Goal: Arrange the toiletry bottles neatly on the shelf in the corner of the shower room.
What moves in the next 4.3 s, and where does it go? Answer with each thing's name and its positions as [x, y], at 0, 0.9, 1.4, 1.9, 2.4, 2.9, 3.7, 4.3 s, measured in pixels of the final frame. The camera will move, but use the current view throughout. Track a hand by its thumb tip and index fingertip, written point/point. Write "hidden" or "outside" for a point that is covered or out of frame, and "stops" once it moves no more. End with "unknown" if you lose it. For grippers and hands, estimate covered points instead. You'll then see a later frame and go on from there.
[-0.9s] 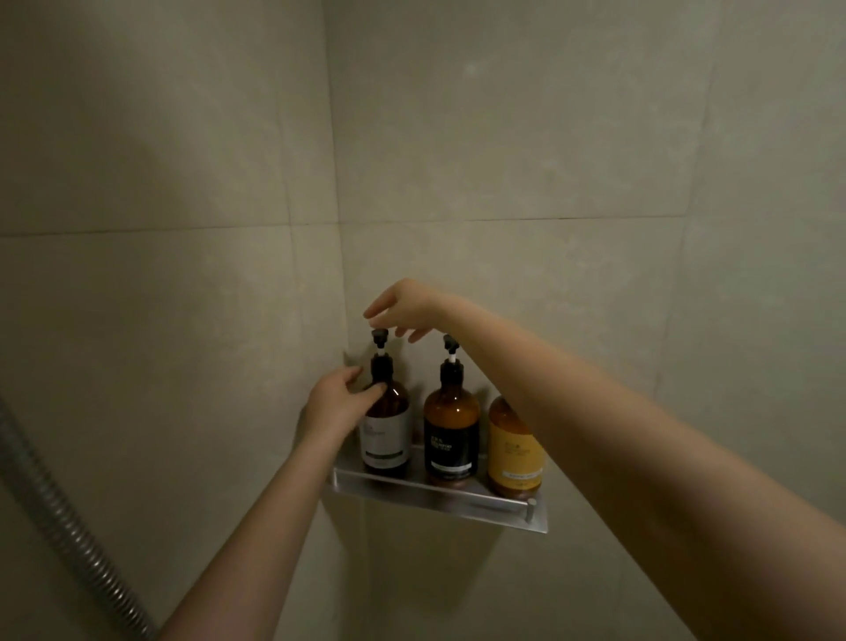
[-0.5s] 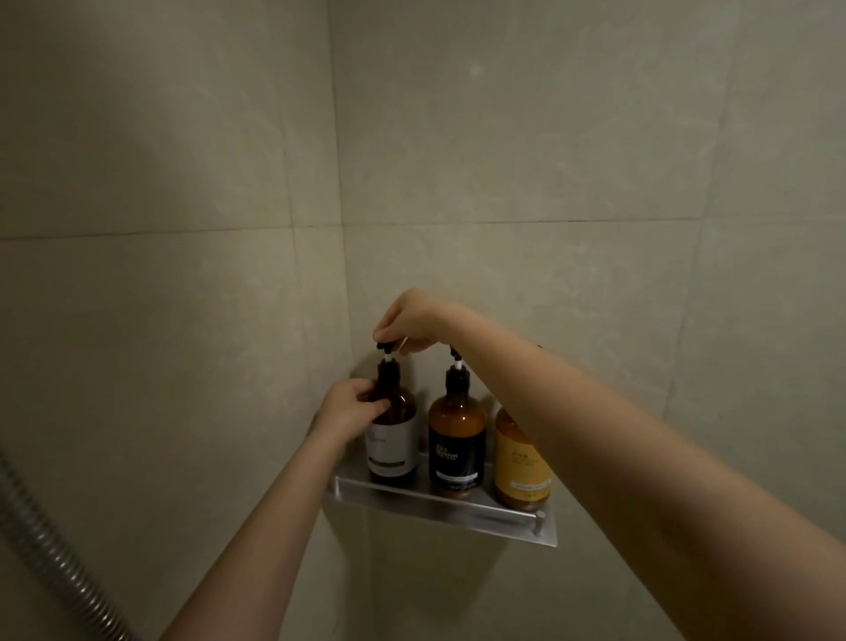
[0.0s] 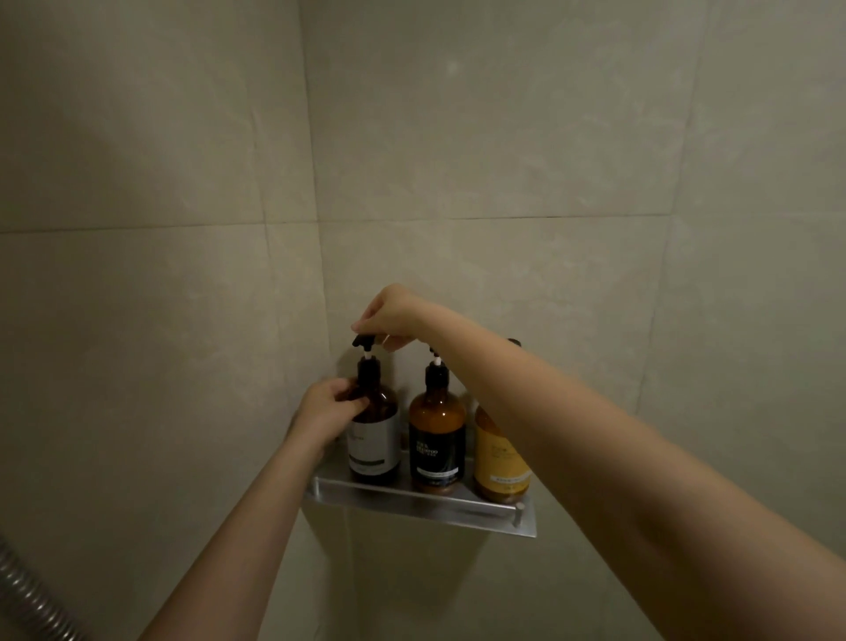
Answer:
left hand: [365, 401]/[360, 381] [513, 425]/[490, 386] [513, 425]/[494, 385] [326, 396]/[331, 395] [316, 382]/[349, 389] [315, 388]/[352, 396] [321, 389]/[352, 395] [365, 403]/[362, 386]
right hand: [353, 323]/[367, 324] [496, 343]/[494, 350] [495, 339]/[495, 350] [533, 433]/[535, 400] [497, 453]/[514, 417] [489, 455]/[510, 416] [494, 471]/[508, 418] [530, 340]/[516, 319]

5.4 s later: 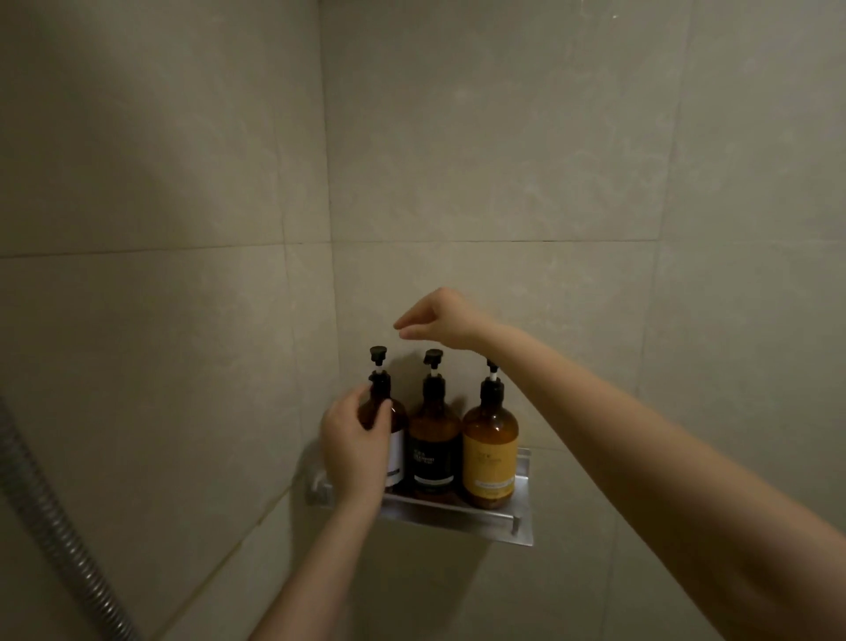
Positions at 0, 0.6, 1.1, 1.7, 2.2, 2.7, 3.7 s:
left hand: [386, 400]/[369, 381] [384, 421]/[370, 402] [398, 408]/[383, 386] [503, 428]/[489, 405] [413, 396]/[421, 388] [313, 405]/[349, 419] [335, 403]/[353, 415]
right hand: [400, 331]/[396, 326] [365, 354]/[365, 347] [422, 302]/[424, 302] [482, 350]/[491, 355] [523, 335]/[516, 359] [501, 457]/[499, 444] [492, 471]/[505, 434]

